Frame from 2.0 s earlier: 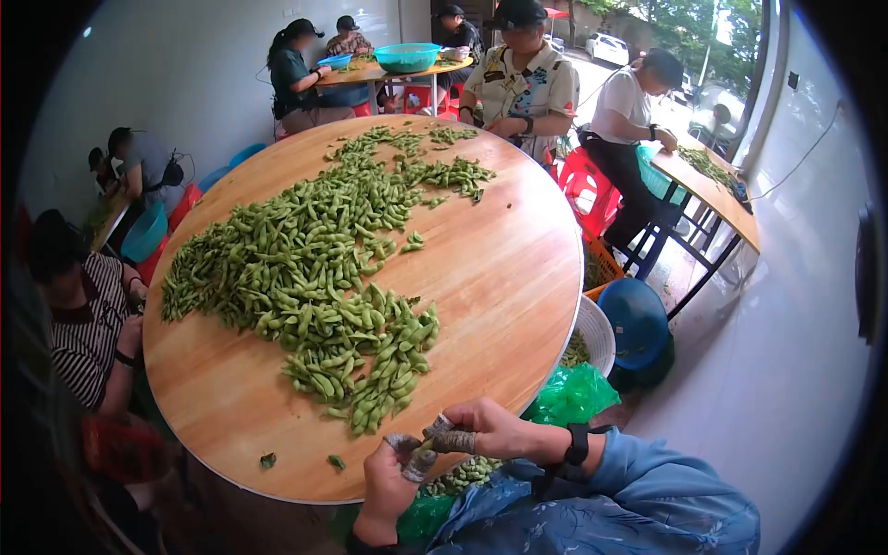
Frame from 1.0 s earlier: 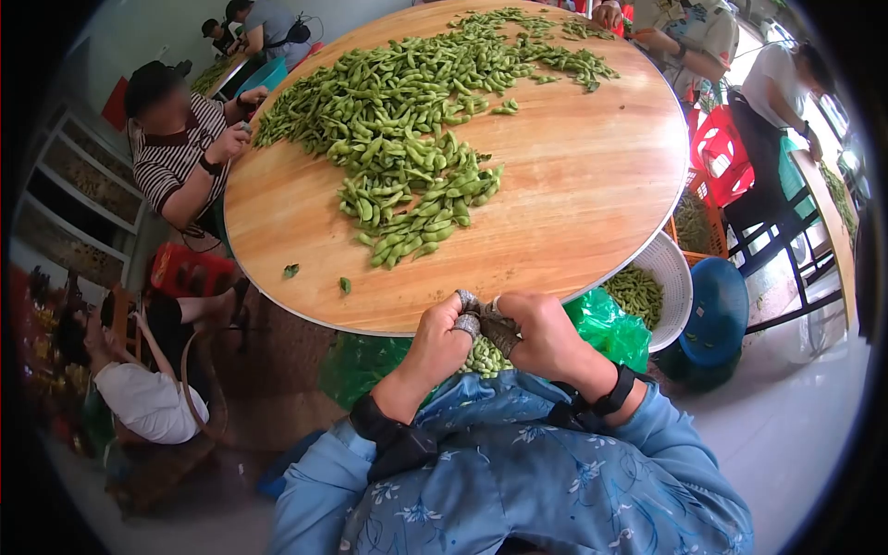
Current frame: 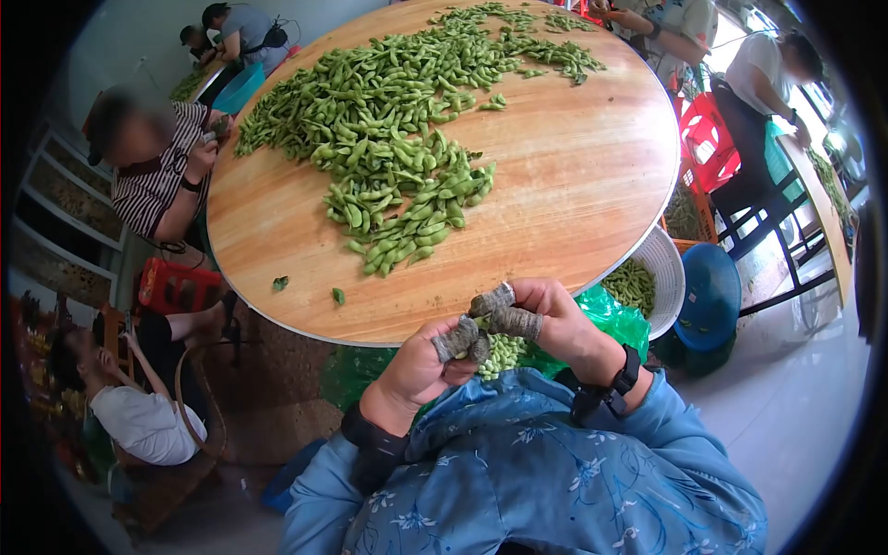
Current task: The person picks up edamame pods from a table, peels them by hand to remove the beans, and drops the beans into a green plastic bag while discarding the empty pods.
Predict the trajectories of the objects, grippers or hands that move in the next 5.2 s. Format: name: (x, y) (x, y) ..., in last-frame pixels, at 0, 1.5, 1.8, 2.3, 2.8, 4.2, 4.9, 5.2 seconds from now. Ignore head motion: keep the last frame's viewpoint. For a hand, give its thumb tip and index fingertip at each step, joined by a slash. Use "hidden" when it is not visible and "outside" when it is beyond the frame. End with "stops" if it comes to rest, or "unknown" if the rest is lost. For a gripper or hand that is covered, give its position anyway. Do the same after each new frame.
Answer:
left hand: (466, 328)/(483, 334) (471, 324)/(471, 329) (476, 329)/(474, 333) (453, 319)/(463, 315) (488, 373)/(492, 359) (482, 299)/(493, 299) (461, 317)/(461, 311) (455, 321)/(458, 311)
right hand: (496, 317)/(479, 308) (493, 317)/(475, 305) (489, 323)/(474, 313) (495, 324)/(493, 311) (647, 277)/(654, 260) (495, 280)/(482, 268) (495, 290)/(485, 298) (492, 288)/(483, 298)

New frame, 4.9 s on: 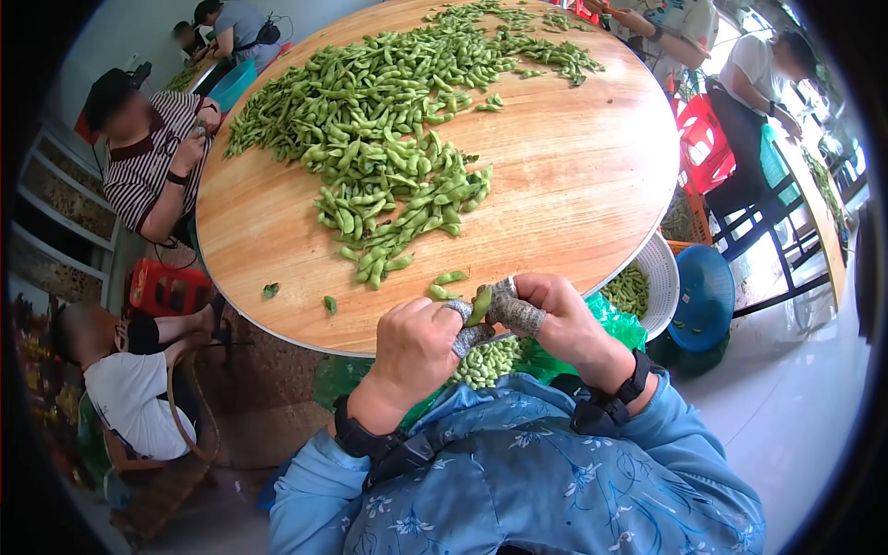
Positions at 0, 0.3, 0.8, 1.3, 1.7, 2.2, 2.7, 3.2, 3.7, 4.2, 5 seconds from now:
green edamame pod: (480, 304) (479, 306) (470, 307) (472, 325) (573, 285) (661, 282) hidden hidden hidden hidden hidden
green edamame pod: (450, 277) (450, 277) (450, 277) (450, 277) (450, 277) (450, 277) (455, 278) (481, 287) (470, 294) (480, 298) (479, 311)
left hand: (459, 330)/(459, 324) (452, 333)/(456, 323) (447, 320)/(467, 314) (461, 328)/(471, 331) (443, 329)/(451, 311) (418, 282)/(426, 267) (440, 277)/(432, 271) (470, 299)/(471, 288) (476, 319)/(478, 313) (458, 326)/(463, 314) (465, 318)/(479, 316)
right hand: (495, 304)/(484, 311) (491, 301)/(481, 310) (488, 313)/(475, 312) (482, 339)/(482, 332) (588, 286)/(581, 276) (681, 270)/(662, 261) (562, 288)/(553, 273) (489, 294)/(480, 283) (502, 285)/(497, 259) (493, 306)/(478, 310) (486, 324)/(483, 321)

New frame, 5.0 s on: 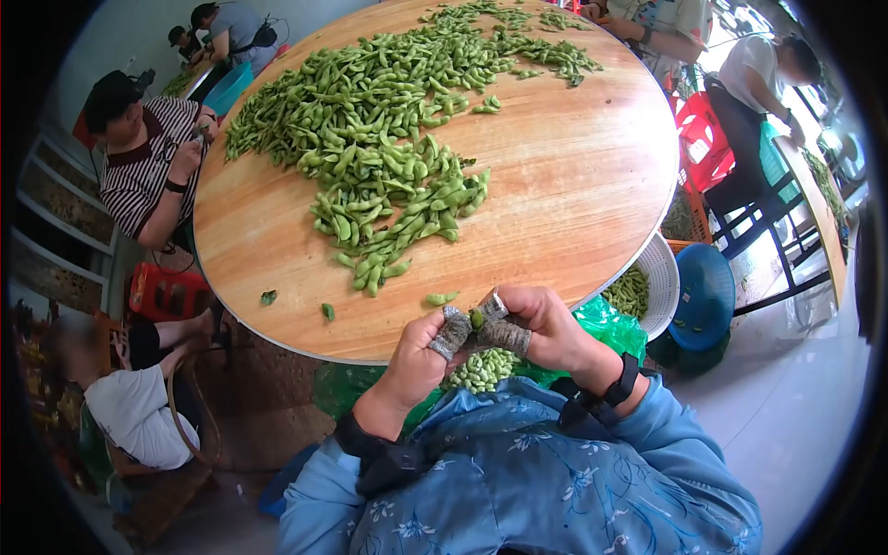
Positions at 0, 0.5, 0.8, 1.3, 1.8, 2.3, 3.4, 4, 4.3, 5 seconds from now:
green edamame pod: (441, 298) (441, 298) (443, 296) (471, 311) (477, 313) (473, 313) (542, 309) hidden hidden hidden
green edamame pod: hidden hidden hidden hidden hidden hidden (371, 282) (363, 277) (389, 291) (446, 343)
left hand: (463, 326)/(477, 324) (456, 363)/(473, 358) (430, 305)/(428, 286) (453, 335)/(454, 316) (454, 340)/(457, 320) (465, 340)/(459, 316) (459, 367)/(478, 352) (369, 283)/(355, 283) (390, 297)/(385, 294) (446, 358)/(452, 352)
right hand: (483, 333)/(481, 329) (586, 316)/(576, 301) (627, 285)/(620, 278) (482, 315)/(469, 327) (487, 312)/(474, 320) (483, 324)/(470, 325) (547, 328)/(544, 315) (575, 287)/(567, 273) (473, 318)/(460, 307) (463, 339)/(460, 347)

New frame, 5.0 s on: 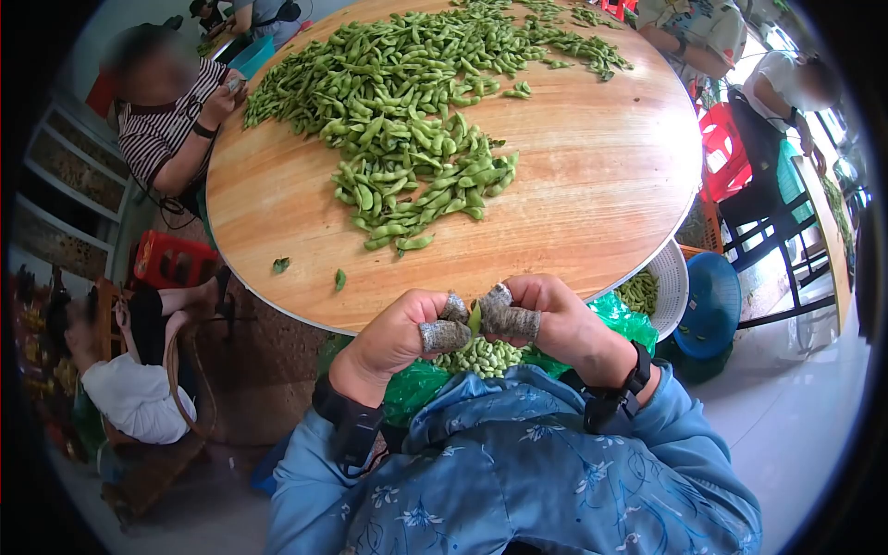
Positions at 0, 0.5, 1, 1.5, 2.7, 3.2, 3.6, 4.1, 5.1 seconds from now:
green edamame pod: (475, 318) (490, 301) (487, 296) (490, 298) (531, 294) hidden hidden hidden hidden
green edamame pod: (413, 243) (413, 243) (413, 243) (413, 243) (413, 243) (413, 243) (432, 252) (435, 256) (495, 292)
left hand: (469, 335)/(474, 330) (490, 327)/(476, 309) (472, 313)/(483, 313) (488, 315)/(483, 307) (491, 338)/(505, 333) (456, 293)/(453, 280) (421, 258)/(421, 247) (431, 266)/(427, 249) (459, 320)/(472, 296)
right hand: (490, 315)/(484, 325) (505, 290)/(497, 296) (505, 297)/(489, 292) (500, 302)/(488, 305) (546, 307)/(538, 295) (680, 260)/(682, 249) (537, 285)/(527, 269) (519, 289)/(517, 282) (510, 291)/(498, 301)

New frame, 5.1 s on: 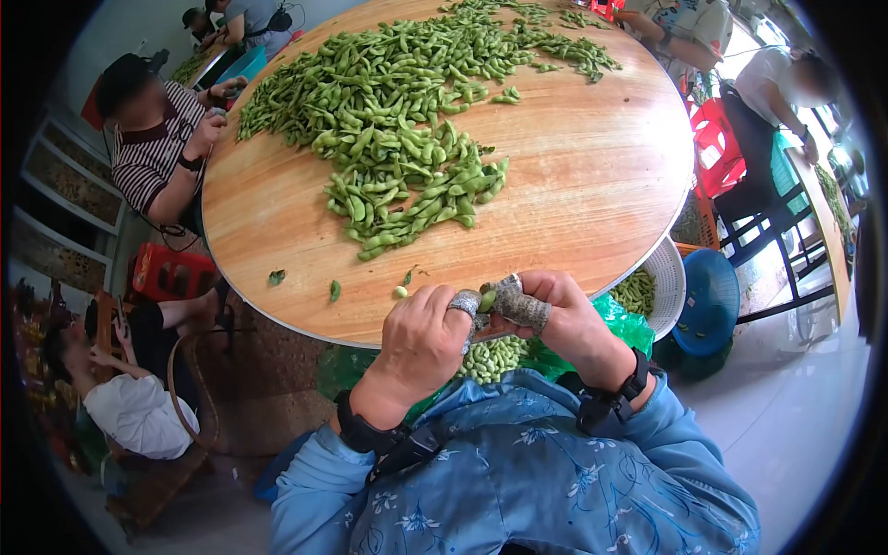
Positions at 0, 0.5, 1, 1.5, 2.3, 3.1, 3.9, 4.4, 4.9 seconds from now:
green edamame pod: (487, 300) (487, 312) (482, 306) (487, 309) (484, 301) (483, 308) (464, 313) (478, 295) (464, 307)
left hand: (452, 328)/(464, 304) (486, 341)/(484, 321) (478, 321)/(478, 310) (469, 305)/(486, 306) (469, 319)/(477, 317) (478, 324)/(485, 318) (465, 320)/(473, 308) (477, 317)/(474, 305) (468, 313)/(473, 300)
right hand: (500, 298)/(489, 309) (502, 307)/(486, 310) (500, 314)/(488, 312) (506, 313)/(492, 309) (501, 296)/(490, 300) (504, 304)/(495, 306) (492, 331)/(504, 320) (491, 298)/(479, 306) (485, 329)/(495, 319)

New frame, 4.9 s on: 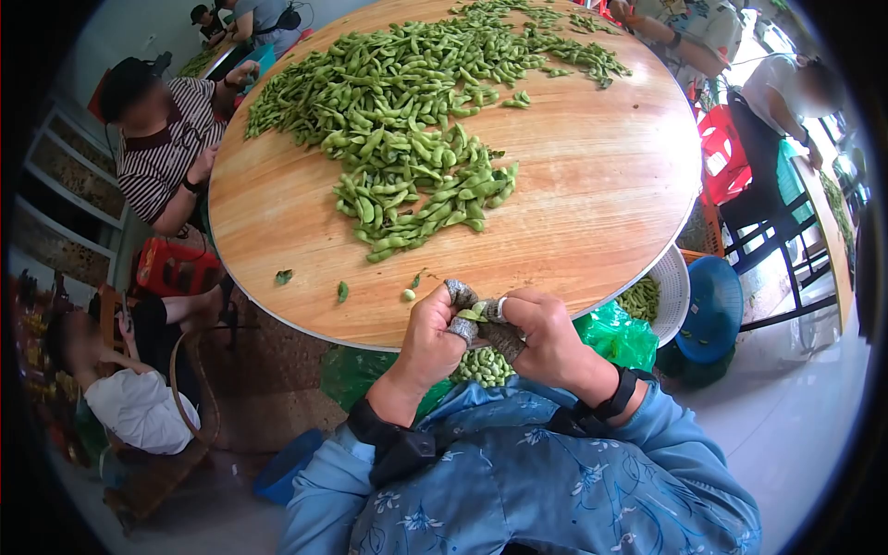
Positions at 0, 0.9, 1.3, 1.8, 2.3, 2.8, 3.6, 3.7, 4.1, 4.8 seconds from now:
green edamame pod: (475, 312) (507, 305) (658, 239) stops
green edamame pod: hidden hidden hidden hidden hidden hidden (459, 294) (463, 295) (462, 287) (484, 304)
left hand: (477, 318)/(482, 305) (480, 318)/(482, 308) (406, 295)/(409, 288) (454, 313)/(449, 305) (446, 329)/(441, 318) (393, 298)/(388, 284) (446, 309)/(443, 291) (454, 308)/(452, 288) (456, 314)/(458, 292) (455, 329)/(453, 322)
right hand: (494, 334)/(503, 325) (512, 308)/(506, 314) (687, 246)/(685, 234) (575, 256)/(572, 237) (487, 300)/(476, 283) (604, 239)/(602, 229) (478, 289)/(461, 282) (476, 287)/(462, 280) (492, 277)/(479, 264) (502, 303)/(485, 306)

